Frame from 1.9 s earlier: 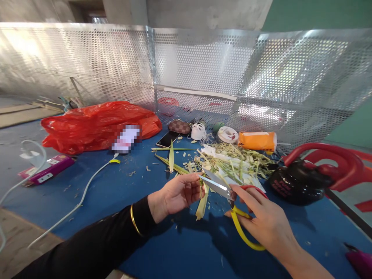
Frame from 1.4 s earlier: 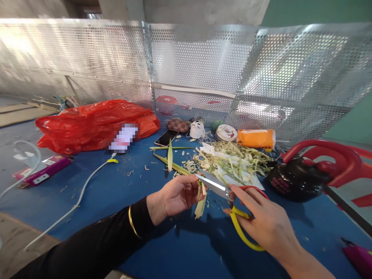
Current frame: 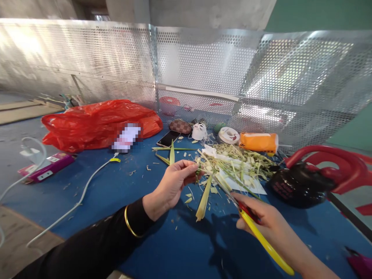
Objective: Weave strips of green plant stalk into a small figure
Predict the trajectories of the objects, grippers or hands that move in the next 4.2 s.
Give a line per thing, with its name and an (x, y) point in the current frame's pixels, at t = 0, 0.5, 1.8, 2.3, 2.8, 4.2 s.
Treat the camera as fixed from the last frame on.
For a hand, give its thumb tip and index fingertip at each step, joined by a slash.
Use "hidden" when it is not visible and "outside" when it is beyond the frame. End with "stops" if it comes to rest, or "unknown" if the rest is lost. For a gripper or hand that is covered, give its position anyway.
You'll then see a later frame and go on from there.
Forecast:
scissors with red and yellow handles: (239, 208) (238, 207) (245, 203) (241, 210) stops
small woven stalk piece: (199, 169) (200, 171) (202, 176) (205, 177) (205, 181) (218, 193)
left hand: (200, 165)/(195, 168) (202, 166)/(195, 170) (207, 177)/(203, 171) (207, 177)/(206, 180) (207, 180)/(208, 185) (217, 196)/(214, 189)
right hand: (234, 216)/(229, 197) (233, 218)/(225, 198) (239, 211)/(234, 192) (235, 221)/(230, 197) (232, 220)/(227, 201) (238, 200)/(234, 188)

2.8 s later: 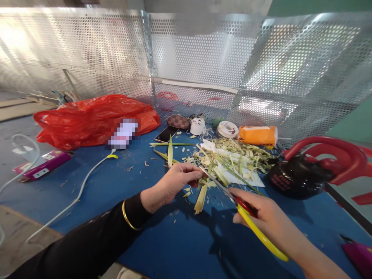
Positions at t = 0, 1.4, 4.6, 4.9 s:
small woven stalk piece: (202, 175) (215, 187) hidden hidden
wide tapered pale green leaf: (170, 153) (170, 153) (178, 174) (185, 181)
left hand: (204, 174)/(206, 179) (214, 190)/(211, 183) (190, 177)/(188, 174) (195, 185)/(192, 182)
right hand: (230, 213)/(225, 194) (235, 193)/(232, 182) unknown

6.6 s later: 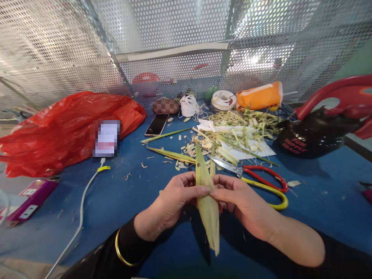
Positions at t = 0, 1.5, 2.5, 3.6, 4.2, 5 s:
wide tapered pale green leaf: (206, 198) (204, 194) (200, 187) (201, 190) (201, 178) (184, 180)
thin pale leaf strip: hidden hidden hidden (214, 218) (222, 208) (232, 212)
left hand: (212, 189)/(211, 183) (211, 188)/(211, 182) (203, 173)/(203, 179) (211, 181)/(207, 188) (200, 173)/(195, 185) (186, 167)/(185, 171)
right hand: (210, 192)/(213, 193) (211, 186)/(211, 194) (208, 197)/(211, 200) (211, 185)/(214, 196) (220, 186)/(226, 196) (223, 182)/(233, 195)

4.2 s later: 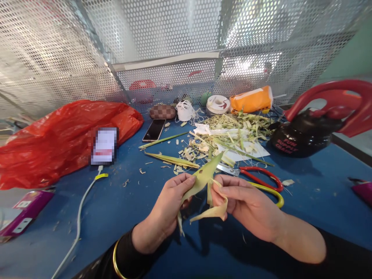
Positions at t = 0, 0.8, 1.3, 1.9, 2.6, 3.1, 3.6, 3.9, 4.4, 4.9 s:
wide tapered pale green leaf: (199, 181) (182, 184) (196, 189) (204, 197) (206, 203) (207, 201) (205, 180) (205, 179) (193, 176) (191, 174)
thin pale leaf strip: (220, 210) (230, 215) (232, 199) (229, 202) stops
curled pale leaf strip: hidden hidden hidden hidden hidden hidden hidden hidden (244, 174) (260, 166)
left hand: (198, 176)/(193, 189) (184, 171)/(184, 175) (200, 181)/(200, 178) (210, 190)/(208, 189) (216, 200)/(213, 199) (212, 194)/(213, 197) (204, 182)/(206, 194) (203, 181)/(203, 194) (192, 175)/(188, 186) (189, 173)/(185, 183)
right hand: (217, 188)/(223, 198) (219, 185)/(229, 197) (224, 170)/(226, 169) (204, 194)/(210, 200) (208, 199)/(210, 207) (209, 196)/(207, 204) (213, 192)/(212, 198) (214, 186)/(212, 198) (248, 163)/(247, 173) (266, 147)/(267, 155)

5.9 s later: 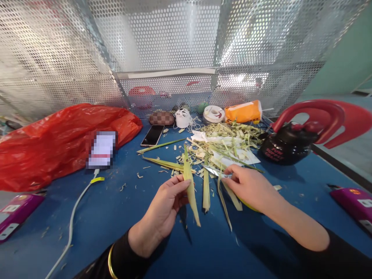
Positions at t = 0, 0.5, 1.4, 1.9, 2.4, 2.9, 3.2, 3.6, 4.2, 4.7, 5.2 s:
wide tapered pale green leaf: (189, 184) (205, 199) (209, 206) (200, 180) (181, 179) (167, 166) (185, 179) (197, 188) (212, 212) (213, 212) (221, 195)
curled pale leaf strip: (231, 194) hidden hidden hidden (223, 210) stops
narrow green leaf strip: hidden hidden hidden (216, 188) (231, 172) (262, 152) (246, 178) (223, 200) (229, 215) stops
left hand: (192, 182)/(192, 183) (210, 195)/(206, 197) (211, 197)/(207, 205) (197, 184)/(194, 194) (180, 173)/(184, 179) (168, 169)/(170, 170) (183, 176)/(189, 173) (201, 187)/(205, 186) (216, 213)/(220, 221) (217, 215)/(221, 222) (215, 210)/(215, 214)
right hand: (224, 179)/(226, 178) (204, 200)/(209, 204) (209, 202)/(211, 210) (220, 192)/(216, 196) (235, 168)/(239, 175) (262, 149)/(265, 152) (238, 162)/(238, 168) (223, 177)/(224, 176) (220, 180)/(227, 191) (231, 168)/(237, 173) (243, 158)/(248, 161)

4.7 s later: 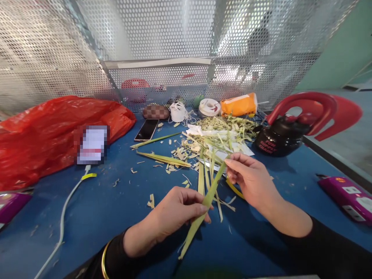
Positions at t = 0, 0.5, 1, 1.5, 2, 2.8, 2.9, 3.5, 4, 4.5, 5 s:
scissors with red and yellow handles: (232, 181) (232, 181) (232, 181) (232, 181) (232, 181) (232, 175) (233, 174) (236, 173) (231, 178) (238, 172) (243, 170)
wide tapered pale green leaf: (206, 205) (214, 188) (198, 184) (196, 183) (206, 190) (191, 129) (185, 131) (177, 163) (186, 175) (178, 172) (179, 166)
left hand: (210, 207)/(214, 214) (208, 202)/(208, 206) (201, 190)/(200, 190) (199, 186)/(197, 189) (200, 188)/(208, 185) (195, 131)/(193, 141) (189, 134)/(187, 145) (183, 157)/(181, 164) (196, 168)/(196, 175) (186, 160)/(186, 162) (190, 156)/(187, 161)
right hand: (224, 161)/(231, 165) (237, 150)/(241, 153) (205, 194)/(207, 197) (202, 199)/(204, 204) (214, 200)/(219, 210) (251, 182)/(230, 159) (252, 181)/(230, 159) (233, 187)/(226, 165) (227, 186)/(219, 170) (238, 175)/(235, 162) (238, 179)/(232, 162)

